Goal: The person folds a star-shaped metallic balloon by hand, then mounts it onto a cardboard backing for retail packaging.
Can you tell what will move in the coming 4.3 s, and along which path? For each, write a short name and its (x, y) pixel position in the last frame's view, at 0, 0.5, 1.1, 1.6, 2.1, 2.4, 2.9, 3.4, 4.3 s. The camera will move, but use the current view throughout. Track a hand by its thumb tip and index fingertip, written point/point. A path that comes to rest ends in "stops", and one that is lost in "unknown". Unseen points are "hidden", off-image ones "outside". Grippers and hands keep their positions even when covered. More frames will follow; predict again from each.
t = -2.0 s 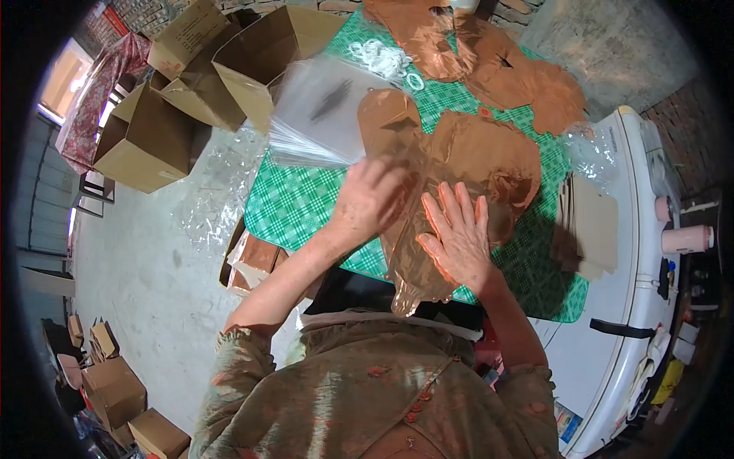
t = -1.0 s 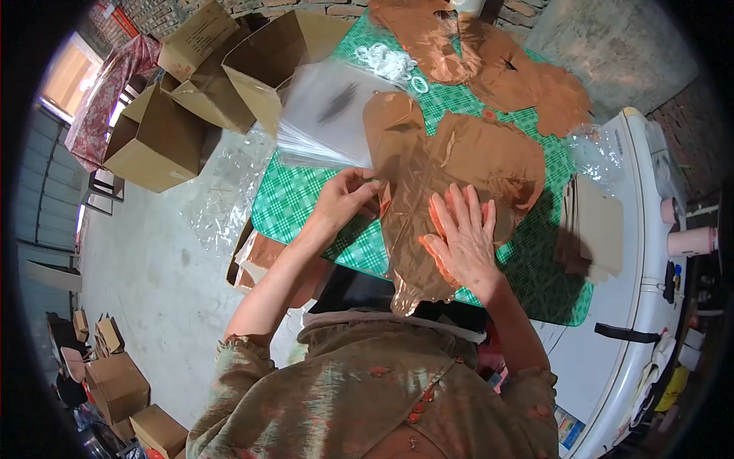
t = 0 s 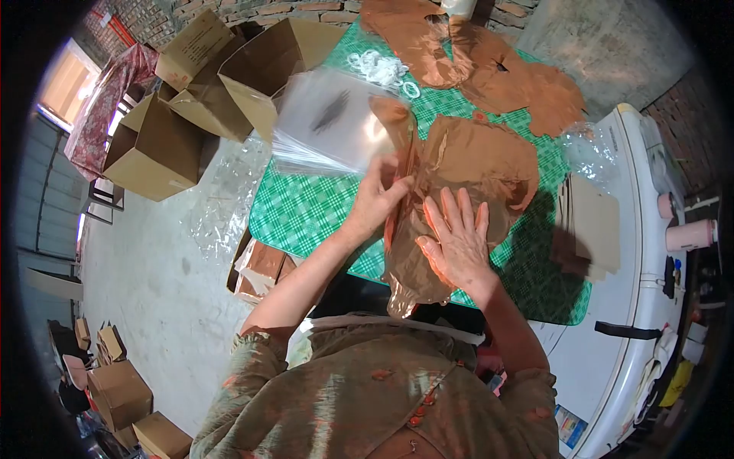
copper metallic foil balloon: (439, 192) (438, 191) (449, 194) (449, 197) (451, 200) (451, 200) (450, 207) (452, 205) (464, 206)
left hand: (410, 182)/(403, 167) (397, 166)/(398, 149) (460, 195)/(457, 158) (439, 175)/(436, 140) (442, 181)/(442, 147) (447, 186)/(441, 148) (446, 189)/(445, 146) (434, 275)/(453, 229) (460, 198)/(465, 160)
right hand: (421, 240)/(432, 200) (422, 240)/(431, 199) (420, 240)/(433, 210) (421, 239)/(433, 211) (422, 240)/(436, 207) (458, 217)/(470, 189) (454, 170)/(452, 143) (454, 169)/(453, 140) (511, 153)/(525, 135)

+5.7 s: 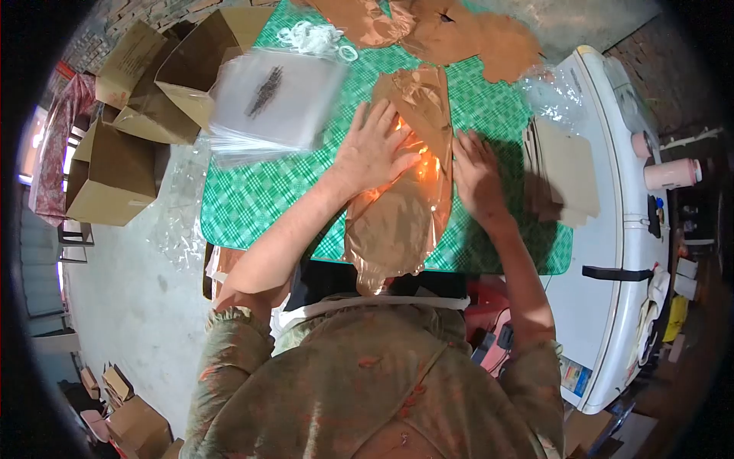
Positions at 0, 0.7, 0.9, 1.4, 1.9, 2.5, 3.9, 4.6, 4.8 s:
left hand: (415, 158)/(405, 124) (406, 157)/(413, 117) (397, 153)/(408, 118) (399, 150)/(401, 119) (384, 119)/(383, 86) (421, 172)/(424, 131) (421, 179)/(427, 139) stops
right hand: (454, 163)/(455, 138) (425, 178)/(433, 141) (417, 189)/(427, 147) (409, 192)/(417, 155) (408, 191)/(416, 155) (412, 190)/(423, 147) (431, 92)/(444, 66) (411, 84)/(410, 56) (430, 111)/(426, 81)

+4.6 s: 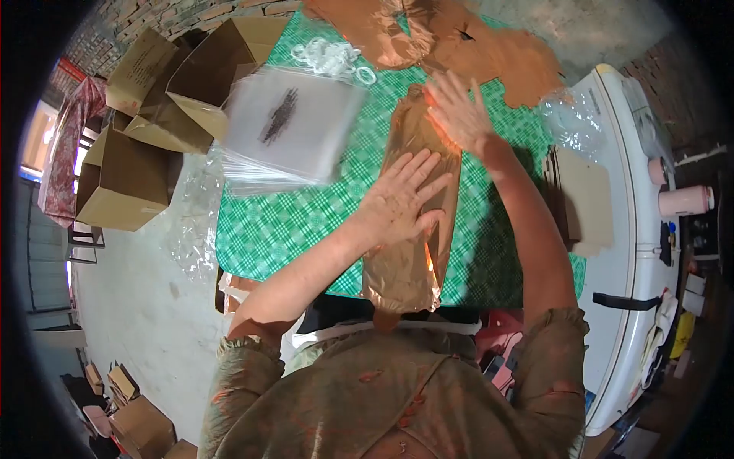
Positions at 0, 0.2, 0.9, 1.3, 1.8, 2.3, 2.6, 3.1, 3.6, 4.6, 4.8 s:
copper metallic foil balloon: (415, 195) (416, 196) (413, 202) (417, 200) (412, 193) (414, 192) (413, 197) (414, 200) (415, 205) (418, 204) (419, 226)
left hand: (440, 215)/(448, 174) (439, 214)/(448, 173) (435, 203)/(444, 167) (434, 204)/(444, 169) (434, 206)/(445, 169) (436, 206)/(443, 168) (435, 205)/(443, 168) (434, 203)/(445, 168) (434, 203)/(444, 167) (436, 205)/(447, 171) (435, 228)/(449, 190)
right hand: (432, 110)/(431, 80) (451, 141)/(448, 109) (432, 315)/(424, 277) (452, 262)/(456, 218) (443, 139)/(441, 109) (400, 136)/(383, 111) (428, 124)/(421, 89) (448, 308)/(445, 289) (428, 303)/(426, 284) (432, 254)/(421, 236) (434, 277)/(420, 259)

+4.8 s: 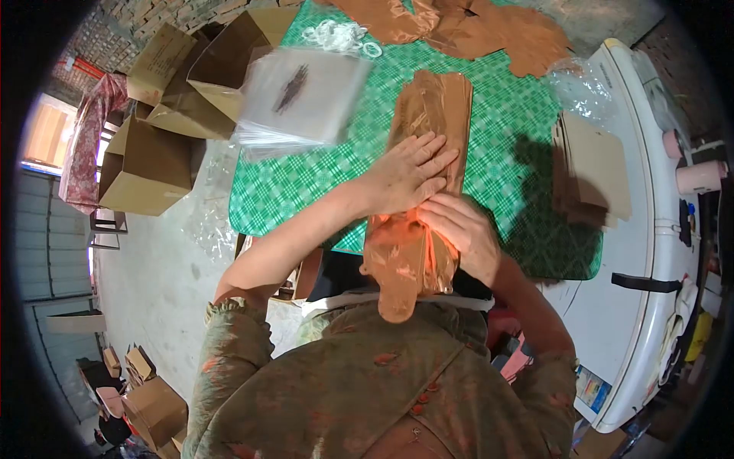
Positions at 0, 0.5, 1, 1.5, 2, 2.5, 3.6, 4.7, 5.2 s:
copper metallic foil balloon: (422, 181) (417, 216) (424, 166) (425, 175) (418, 203) (429, 173) (434, 158) stops
left hand: (439, 185)/(452, 149) (428, 192)/(451, 163) (419, 198)/(444, 168) (423, 198)/(444, 169) (424, 197)/(445, 170) (424, 198)/(447, 171) (391, 193)/(381, 193) (390, 190)/(378, 187) (384, 204)/(378, 190)
right hand: (437, 233)/(422, 213) (433, 276)/(422, 250) (453, 178)/(444, 175) (448, 244)/(440, 217) (443, 246)/(437, 229) (450, 218)/(453, 215) (446, 189)/(448, 198) (446, 185)/(445, 190) (455, 222)/(471, 211)

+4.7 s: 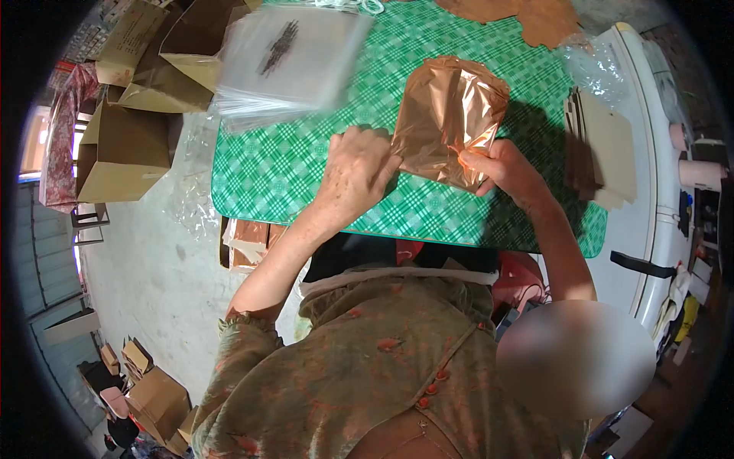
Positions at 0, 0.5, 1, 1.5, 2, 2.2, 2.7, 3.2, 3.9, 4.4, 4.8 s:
copper metallic foil balloon: (448, 124) (444, 123) (448, 122) (439, 137) (439, 136) (440, 134) (441, 135) (441, 135) (435, 133) stops
left hand: (401, 162)/(386, 158) (393, 177)/(386, 162) (399, 173)/(391, 159) (392, 207)/(386, 193) (391, 182)/(382, 181) (392, 179)/(383, 178) (393, 175)/(383, 174) (391, 197)/(381, 183) (387, 187)/(383, 182) (390, 170)/(382, 171) (392, 168)/(380, 160)
right hand: (461, 157)/(456, 161) (469, 197)/(486, 186) (470, 191)/(484, 194) (473, 205)/(480, 204) (477, 197)/(481, 201) (472, 197)/(480, 201) (476, 193)/(482, 199) (469, 196)/(478, 197) (468, 201)/(478, 197) (467, 196)/(476, 195) (466, 193)/(474, 192)

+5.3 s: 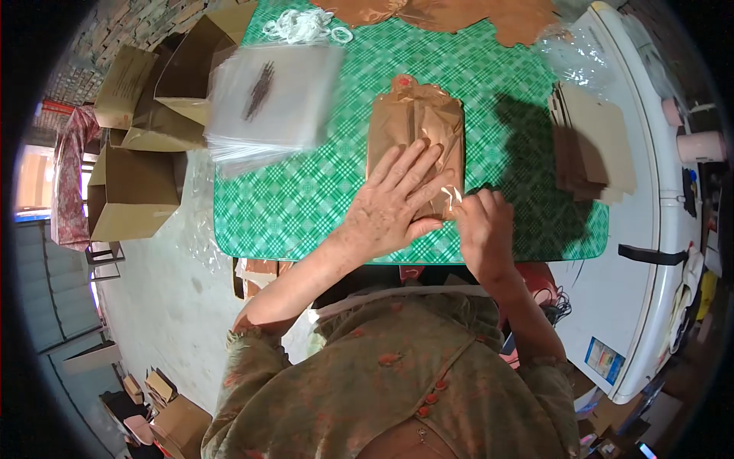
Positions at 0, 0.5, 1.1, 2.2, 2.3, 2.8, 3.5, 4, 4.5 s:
left hand: (442, 227)/(452, 170) (441, 226)/(453, 174) (443, 224)/(451, 173) (444, 228)/(454, 182) (442, 228)/(452, 183) (441, 229)/(457, 184) (450, 269)/(456, 211) (443, 258)/(438, 197) (452, 255)/(466, 203)
right hand: (453, 212)/(463, 212) (454, 213)/(463, 215) (451, 215)/(466, 215) (440, 147)/(450, 104) (441, 139)/(447, 97) (393, 131)/(373, 105) (393, 127)/(370, 99) stops

